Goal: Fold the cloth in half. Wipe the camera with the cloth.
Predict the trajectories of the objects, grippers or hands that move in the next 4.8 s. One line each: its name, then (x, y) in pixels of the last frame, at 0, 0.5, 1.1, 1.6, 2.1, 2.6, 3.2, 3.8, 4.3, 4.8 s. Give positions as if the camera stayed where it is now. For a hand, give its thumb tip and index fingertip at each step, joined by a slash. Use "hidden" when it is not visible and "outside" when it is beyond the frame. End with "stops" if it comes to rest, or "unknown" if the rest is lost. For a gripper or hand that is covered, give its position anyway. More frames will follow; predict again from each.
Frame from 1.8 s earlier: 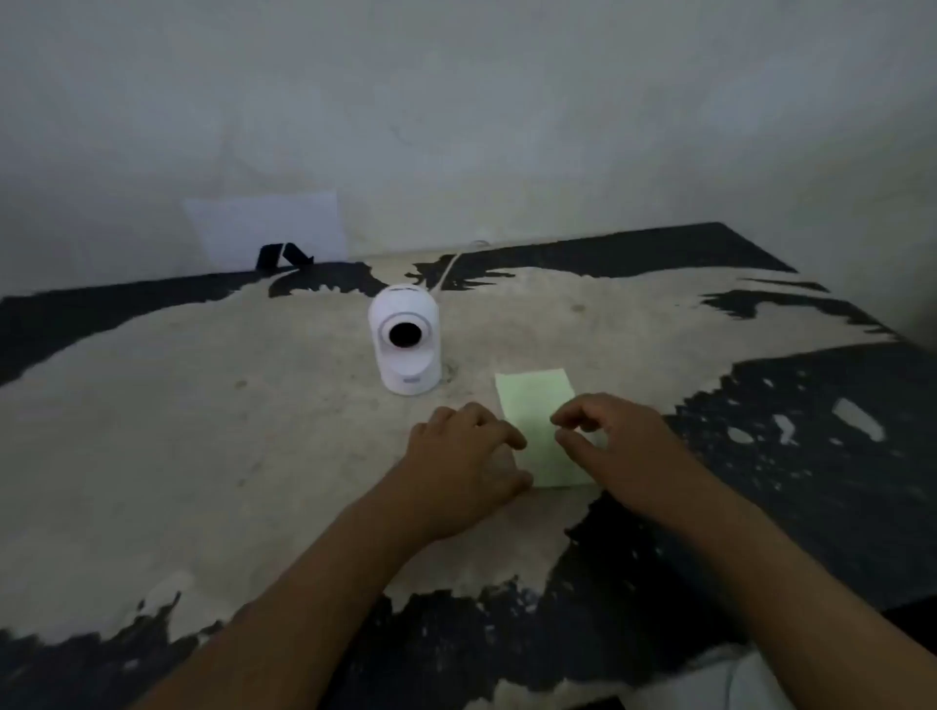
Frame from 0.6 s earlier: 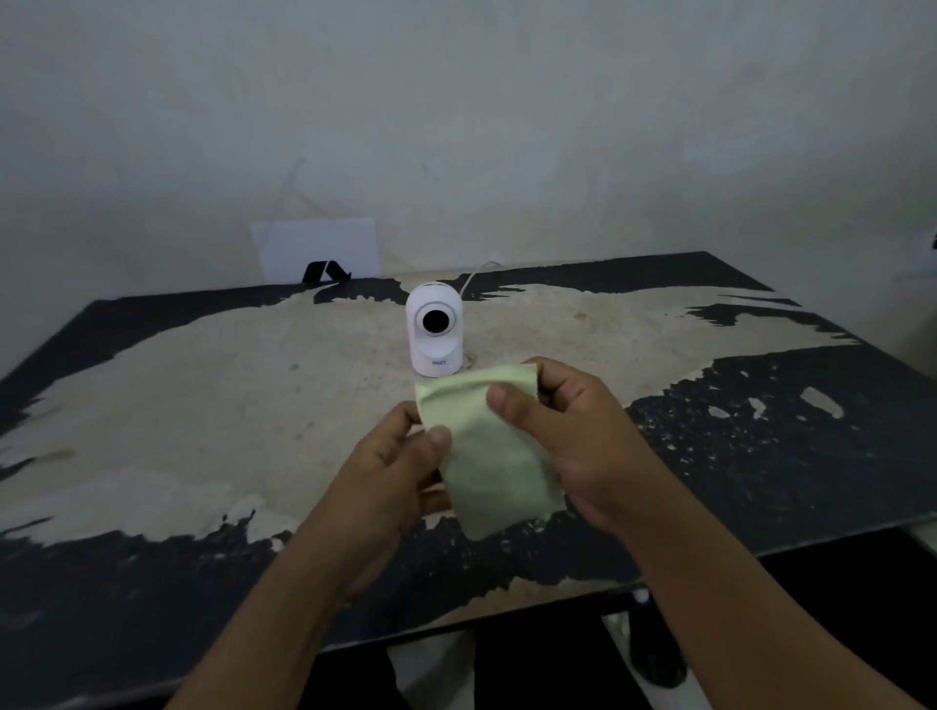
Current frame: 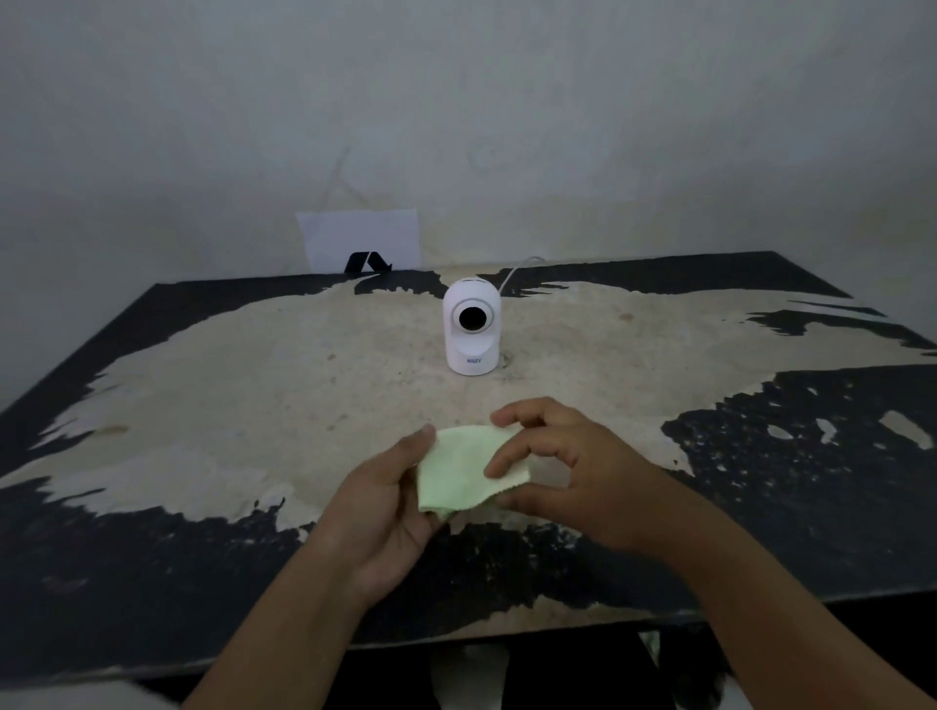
light green cloth: (468, 467) (493, 384) (500, 353) (503, 309) (504, 313) (503, 331) (476, 352) (428, 324) (445, 334) (446, 335)
left hand: (430, 430)/(471, 441) (446, 334)/(463, 338) (489, 356)/(455, 309) (486, 356)/(449, 313) (486, 358)/(449, 313) (483, 355)/(448, 311) (452, 322)/(447, 317) (437, 322)/(442, 319) (474, 341)/(463, 312) (485, 348)/(462, 309)
right hand: (493, 514)/(484, 488) (502, 366)/(511, 371) (506, 304)/(493, 312) (482, 293)/(492, 287) (478, 296)/(487, 294) (465, 328)/(477, 318) (487, 338)/(465, 337) (475, 300)/(487, 281) (477, 298)/(486, 283) (483, 303)/(493, 283)

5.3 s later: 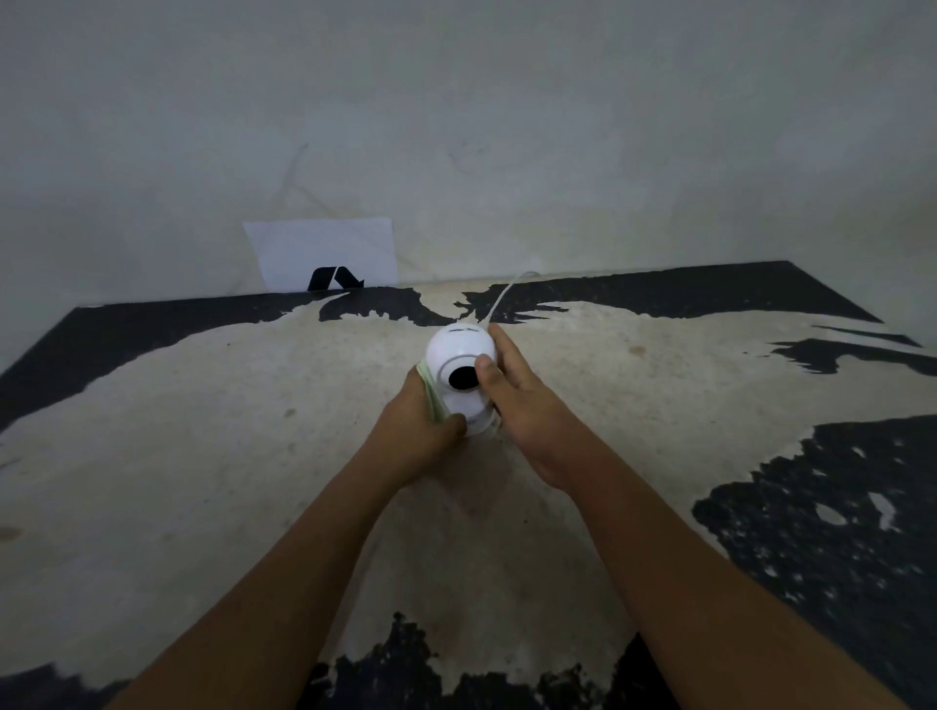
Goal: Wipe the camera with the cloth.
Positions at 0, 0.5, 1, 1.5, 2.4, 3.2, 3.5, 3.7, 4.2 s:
light green cloth: (430, 392) (436, 388) (494, 283) (442, 349) (427, 363) (474, 343) (507, 395) (502, 436) (459, 419)
white security camera: (464, 382) (466, 382) (462, 385) (445, 392) hidden (454, 385) (466, 382) stops
left hand: (459, 414)/(445, 366) (400, 392)/(445, 363) (408, 305)/(419, 283) (477, 414)/(438, 368) (465, 416)/(433, 374) (477, 415)/(432, 367) (479, 420)/(438, 372) (447, 409)/(417, 362) (438, 403)/(431, 394)
right hand: (480, 357)/(489, 325) (487, 353)/(490, 325) (507, 287)/(526, 304) (431, 365)/(423, 339) (396, 355)/(417, 340) (433, 353)/(452, 313) (505, 400)/(504, 351) (523, 423)/(497, 381) (493, 358)/(497, 337)

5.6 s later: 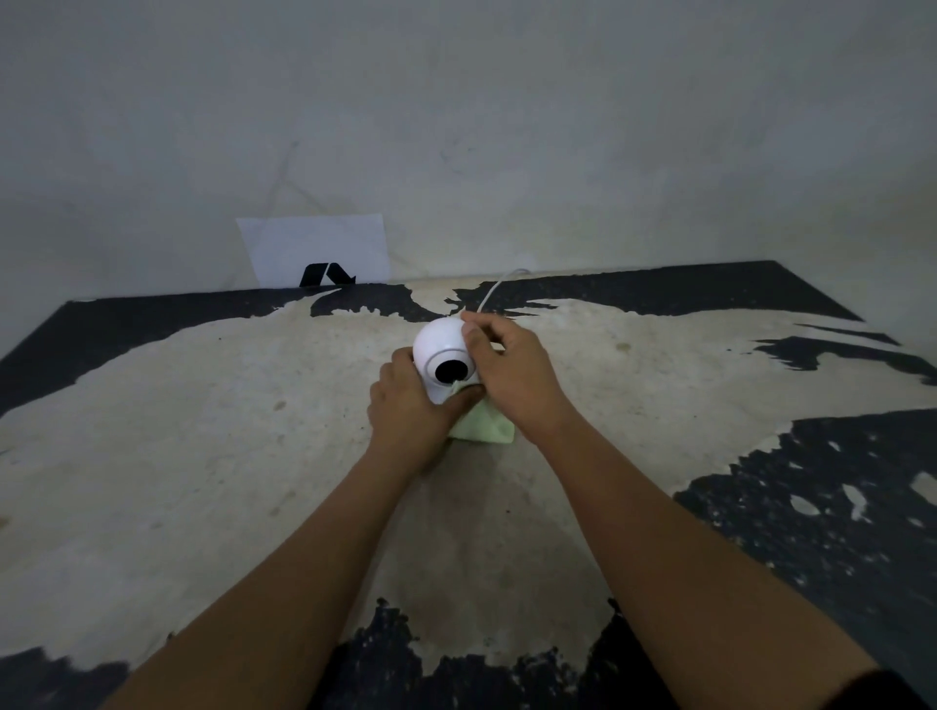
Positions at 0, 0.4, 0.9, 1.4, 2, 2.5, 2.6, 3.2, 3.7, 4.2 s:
light green cloth: (482, 423) (442, 411) (480, 408) (428, 414) (471, 424) (413, 427) (413, 431) (447, 441) (466, 434) (413, 422)
left hand: (477, 389)/(422, 359) (429, 382)/(428, 360) (480, 383)/(420, 363) (417, 386)/(418, 386) (421, 326)/(439, 312) (439, 326)/(449, 319) stops
right hand: (469, 326)/(462, 317) (471, 327)/(462, 317) (469, 327)/(462, 318) (467, 330)/(473, 310) (482, 411)/(491, 415) (407, 404)/(472, 339) (413, 411)/(475, 341) (435, 421)/(471, 347) (461, 416)/(472, 353) (411, 406)/(478, 362)

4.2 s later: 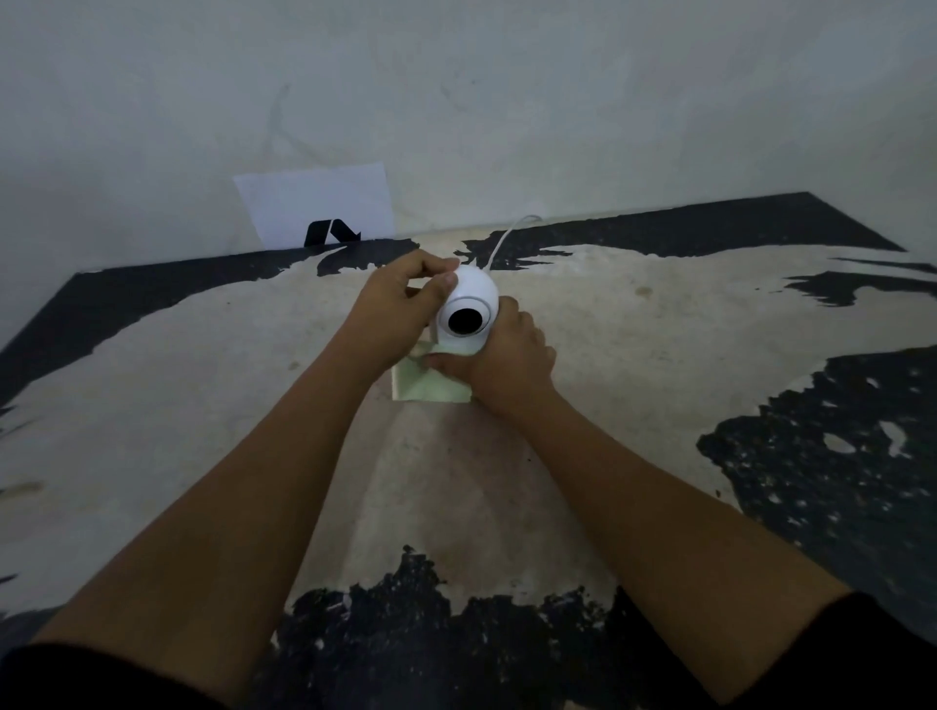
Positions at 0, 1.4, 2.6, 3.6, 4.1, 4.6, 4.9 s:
light green cloth: (429, 376) (472, 328) (487, 338) (437, 343) (443, 326) (463, 211) (457, 252)
left hand: (450, 273)/(459, 270) (440, 304)/(440, 289) (489, 319)/(451, 273) (447, 316)/(447, 270) (446, 299)/(437, 287) (434, 196)/(434, 197) (447, 268)/(428, 253)
right hand: (426, 360)/(492, 313) (493, 260)/(476, 257) (487, 268)/(475, 273) (485, 266)/(474, 273) (487, 269)/(476, 275) (490, 190)/(502, 198) (475, 263)/(478, 263)

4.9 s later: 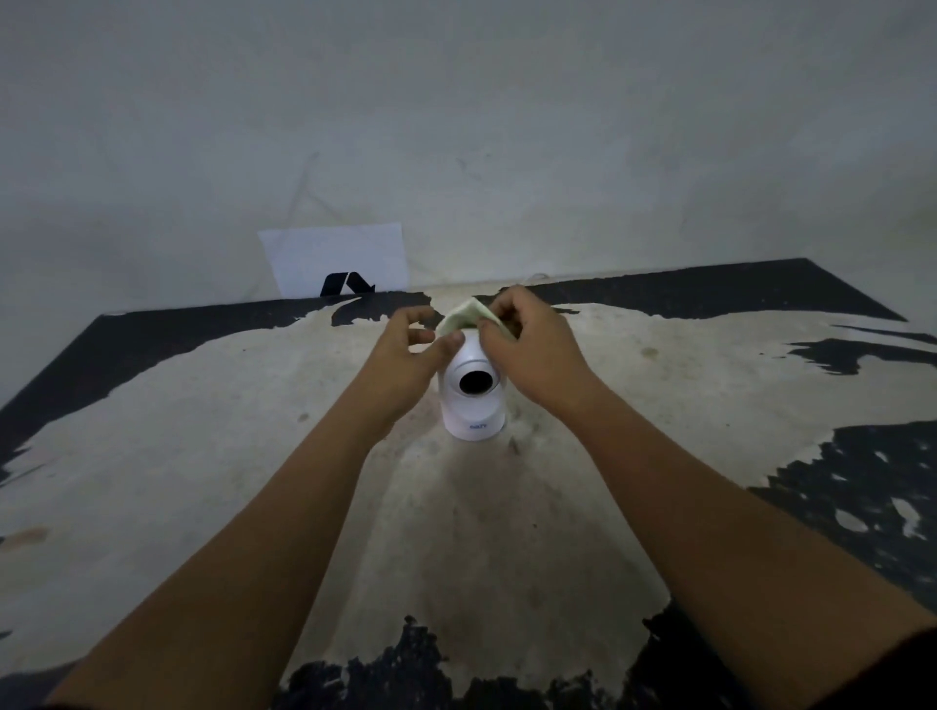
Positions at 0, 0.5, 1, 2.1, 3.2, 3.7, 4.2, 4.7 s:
light green cloth: (468, 316) (512, 394) (511, 392) (462, 323) (435, 400) (446, 454) (518, 422) (542, 461)
left hand: (459, 331)/(440, 315) (456, 332)/(435, 310) (454, 331)/(440, 310) (460, 285)/(492, 332) (436, 368)/(468, 385) (415, 426)/(447, 414) (494, 429)/(517, 414) (524, 449)/(540, 460)
right hand: (486, 327)/(489, 327) (510, 311)/(469, 350) (506, 299)/(458, 346) (481, 341)/(508, 319) (486, 344)/(501, 325) (478, 385)/(483, 375) (519, 458)/(515, 407) (573, 456)/(544, 454)

